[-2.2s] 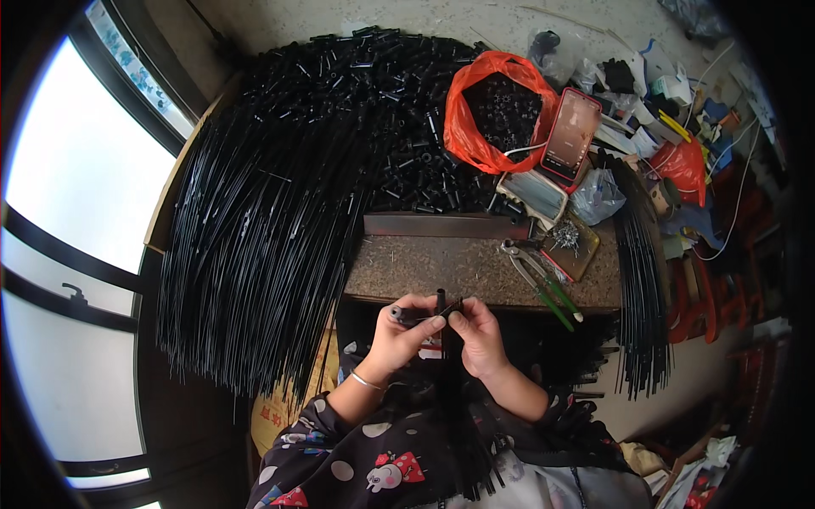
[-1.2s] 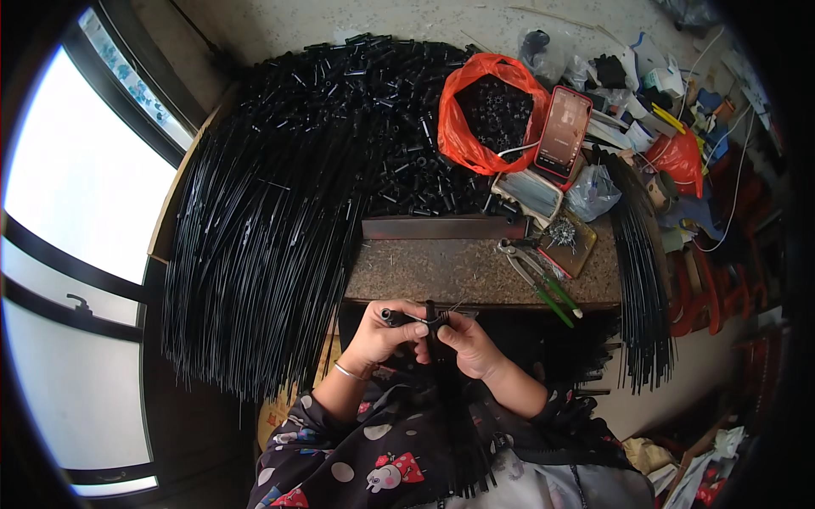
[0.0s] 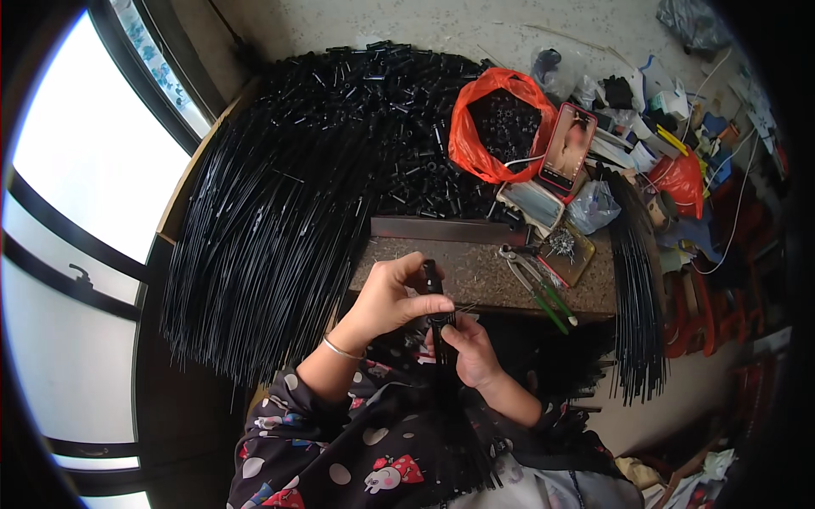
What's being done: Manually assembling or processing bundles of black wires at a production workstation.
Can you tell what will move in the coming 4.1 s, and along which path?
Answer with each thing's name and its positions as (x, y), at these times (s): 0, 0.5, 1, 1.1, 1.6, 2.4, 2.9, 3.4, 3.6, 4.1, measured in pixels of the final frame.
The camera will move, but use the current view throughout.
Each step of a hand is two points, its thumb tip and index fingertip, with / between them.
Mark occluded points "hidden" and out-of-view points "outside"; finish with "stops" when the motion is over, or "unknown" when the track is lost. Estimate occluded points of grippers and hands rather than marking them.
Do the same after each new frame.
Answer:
bundle of black umbrella ribs: (452, 394) (453, 389) (454, 388) (450, 389) (459, 367) (440, 352) (439, 348) (440, 312) (414, 332) (402, 292)
green-handled pincers: (536, 285) (536, 285) (536, 285) (536, 285) (536, 285) (536, 285) (536, 285) (536, 285) (536, 285) (505, 292)
black plastic runner tube: (433, 282) (430, 293) (470, 301) (471, 307) (497, 286) (443, 301) (437, 285) (440, 279) (414, 316) (410, 263)
left hand: (445, 298)/(447, 278) (439, 303)/(423, 301) (449, 344)/(456, 309) (450, 343)/(457, 317) (442, 338)/(460, 280) (441, 347)/(455, 309) (456, 320)/(455, 304) (457, 312)/(458, 287) (453, 336)/(440, 315) (458, 342)/(417, 215)
right hand: (446, 325)/(445, 331) (444, 328)/(441, 328) (468, 332)/(456, 324) (471, 334)/(456, 322) (484, 322)/(475, 310) (441, 341)/(449, 322) (445, 316)/(465, 303) (455, 319)/(466, 312) (500, 332)/(504, 318) (514, 357)/(518, 347)

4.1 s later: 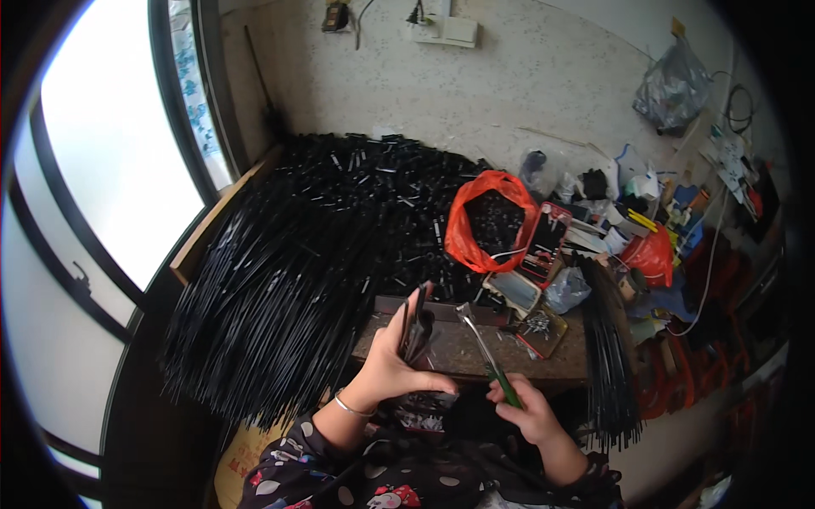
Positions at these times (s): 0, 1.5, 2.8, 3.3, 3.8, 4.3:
bundle of black umbrella ribs: (414, 350) (399, 343) (399, 338) (389, 358) (374, 353) (367, 348)
green-handled pincers: (490, 359) (484, 377) (459, 401) (453, 400) (480, 364) (457, 394)
black plastic runner tube: (422, 328) (416, 319) (421, 320) (394, 340) (382, 335) (379, 331)
left hand: (456, 389)/(429, 293) (452, 393)/(432, 310) (452, 371)/(436, 332) (444, 367)/(428, 333) (416, 371)/(395, 347) (391, 364)/(394, 332)
right hand: (498, 411)/(501, 402) (496, 401)/(501, 373) (464, 432)/(444, 413) (448, 421)/(453, 405) (501, 407)/(497, 386) (502, 420)/(488, 414)

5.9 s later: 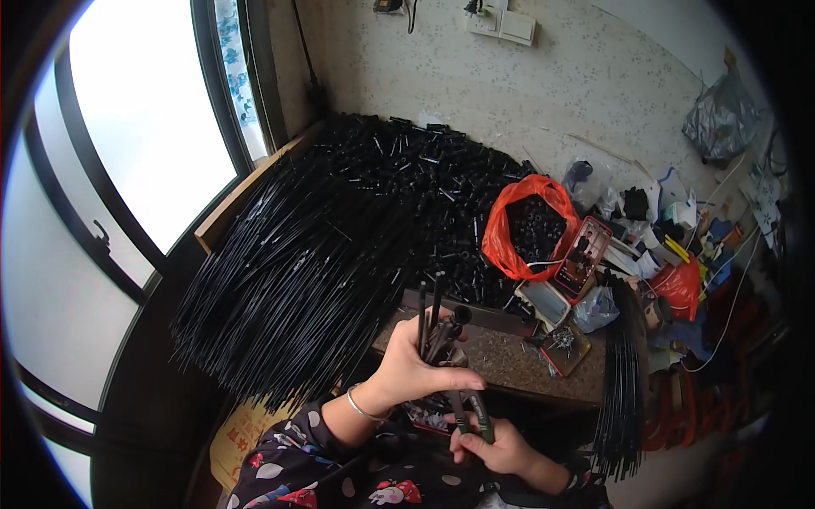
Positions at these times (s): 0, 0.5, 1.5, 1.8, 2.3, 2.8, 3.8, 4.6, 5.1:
bundle of black umbrella ribs: (433, 346) (448, 349) (446, 345) (489, 366) (489, 381) (489, 376) (434, 345) stops
green-handled pincers: (469, 405) (468, 410) (547, 322) (590, 317) (575, 343) (585, 394) (481, 405) (491, 403) (511, 358)
black plastic runner tube: (455, 324) (463, 332) (454, 338) (505, 361) (509, 368) (509, 363) (444, 330) stops
left hand: (480, 387)/(462, 333) (487, 371)/(468, 346) (486, 369)/(477, 336) (518, 388)/(520, 345) (524, 410)/(515, 347) (522, 401)/(505, 337) (480, 384)/(473, 344) (488, 374)/(470, 347) (477, 363)/(471, 330)
right hand: (464, 438)/(451, 418) (458, 442)/(451, 446) (558, 341)/(565, 334) (543, 344)/(552, 339) (515, 383)/(522, 379) (505, 384)/(525, 382) (484, 435)/(471, 409) (487, 424)/(490, 392) (511, 390)/(524, 375)

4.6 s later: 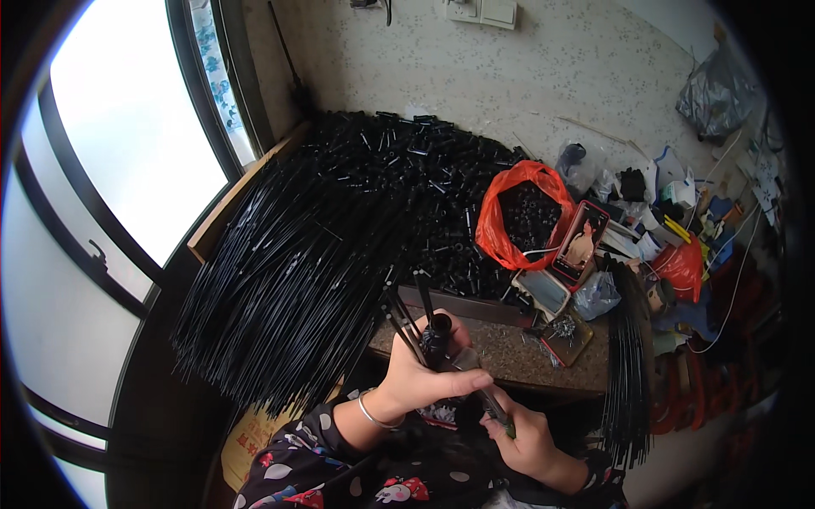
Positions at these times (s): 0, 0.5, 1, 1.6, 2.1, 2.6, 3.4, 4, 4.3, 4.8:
bundle of black umbrella ribs: (423, 350) (421, 348) (368, 360) (511, 406) (504, 377) (515, 363) (516, 366) (524, 351) (516, 359) (504, 369)
green-handled pincers: (490, 401) (511, 351) (522, 359) (519, 352) stops
black plastic runner tube: (437, 336) (434, 331) (227, 283) hidden hidden hidden hidden hidden hidden hidden
left hand: (483, 374)/(463, 347) (471, 363)/(463, 328) (252, 302)/(277, 314) (445, 397)/(457, 418) (521, 378)/(503, 374) (510, 242)/(512, 237) (526, 215)/(529, 212) (547, 232)/(546, 224) (515, 225)/(518, 218) (512, 200)/(517, 185)
right hand: (486, 423)/(488, 390) (512, 384)/(525, 368) (522, 380)/(541, 361) (637, 403)/(614, 381) (535, 365)/(529, 353) (554, 332)/(550, 322) (550, 344)/(548, 333) (548, 342)/(545, 332) (547, 341)/(540, 332) (534, 340)/(533, 331)

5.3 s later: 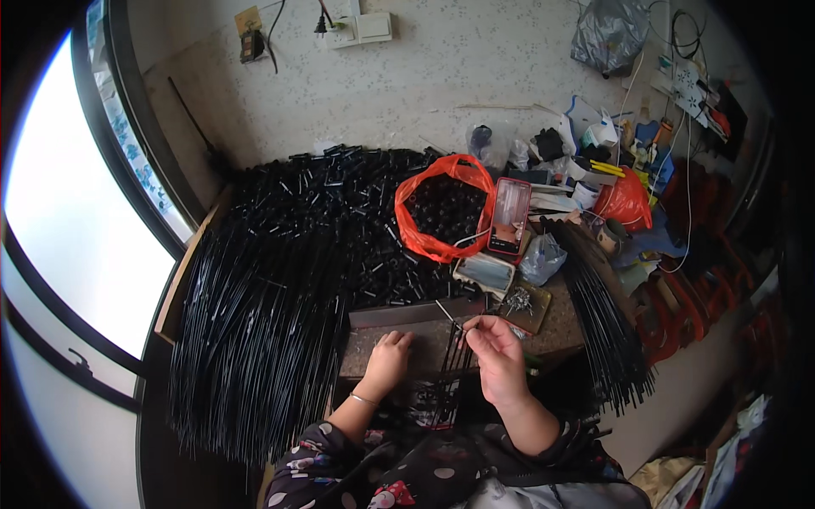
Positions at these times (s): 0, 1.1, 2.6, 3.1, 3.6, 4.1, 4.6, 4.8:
bundle of black umbrella ribs: (446, 382) (426, 408) (431, 412) (446, 402) (441, 405) (420, 413) (372, 405) (394, 401)
small black plastic cap: hidden (418, 372) (430, 386) (457, 364) (439, 383) (418, 386) (365, 384) (389, 382)
left hand: (411, 350)/(411, 335) (404, 373)/(410, 361) (423, 399)/(426, 388) (434, 375)/(433, 368) (458, 394)/(441, 368) (411, 394)/(436, 386) (393, 380)/(391, 386) (415, 383)/(410, 390)
right hand: (472, 333)/(469, 326) (439, 387)/(436, 378) (443, 389)/(429, 368) (461, 374)/(456, 353) (447, 386)/(452, 376) (431, 399)/(446, 362) (476, 381)/(481, 372) (511, 376)/(503, 356)

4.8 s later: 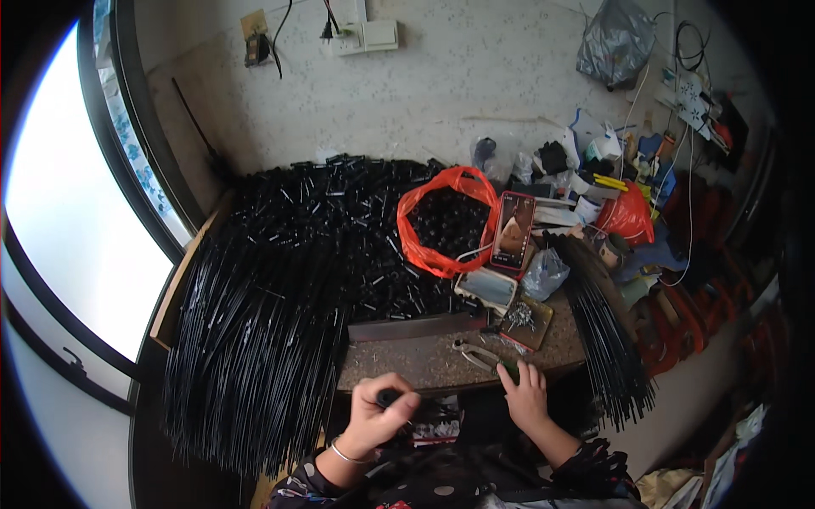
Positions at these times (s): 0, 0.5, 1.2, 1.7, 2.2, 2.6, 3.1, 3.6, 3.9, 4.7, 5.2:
bundle of black umbrella ribs: (392, 417) (380, 418) (365, 417) (369, 400) (381, 401) (399, 400) (395, 397) (399, 392) (408, 397) (422, 408) (429, 409)
green-handled pincers: (490, 360) (451, 399) (441, 395) (448, 395) (441, 401) (450, 418) (472, 357) (492, 301) (506, 291) (528, 273) (498, 332)
small black plastic cap: (387, 398) (379, 395) (367, 389) (368, 376) (375, 379) (395, 379) (390, 376) (396, 376) (405, 381) (419, 394) (425, 394)
left hand: (414, 400)/(409, 406) (366, 363)/(397, 335) (389, 379)/(406, 361) (425, 409)/(400, 348) (438, 420)/(413, 353) (441, 388)/(425, 358) (439, 380)/(419, 346) (440, 380)/(424, 349) (446, 383)/(433, 359) (458, 396)/(449, 371) (473, 403)/(446, 351)
right hand: (509, 390)/(502, 370) (490, 421)/(495, 413) (474, 401)/(474, 377) (480, 422)/(477, 406) (471, 423)/(469, 400) (473, 446)/(448, 417) (469, 393)/(472, 393) (514, 319)/(517, 308) (516, 313)/(522, 301) (512, 313)/(519, 304) (450, 391)/(459, 374)

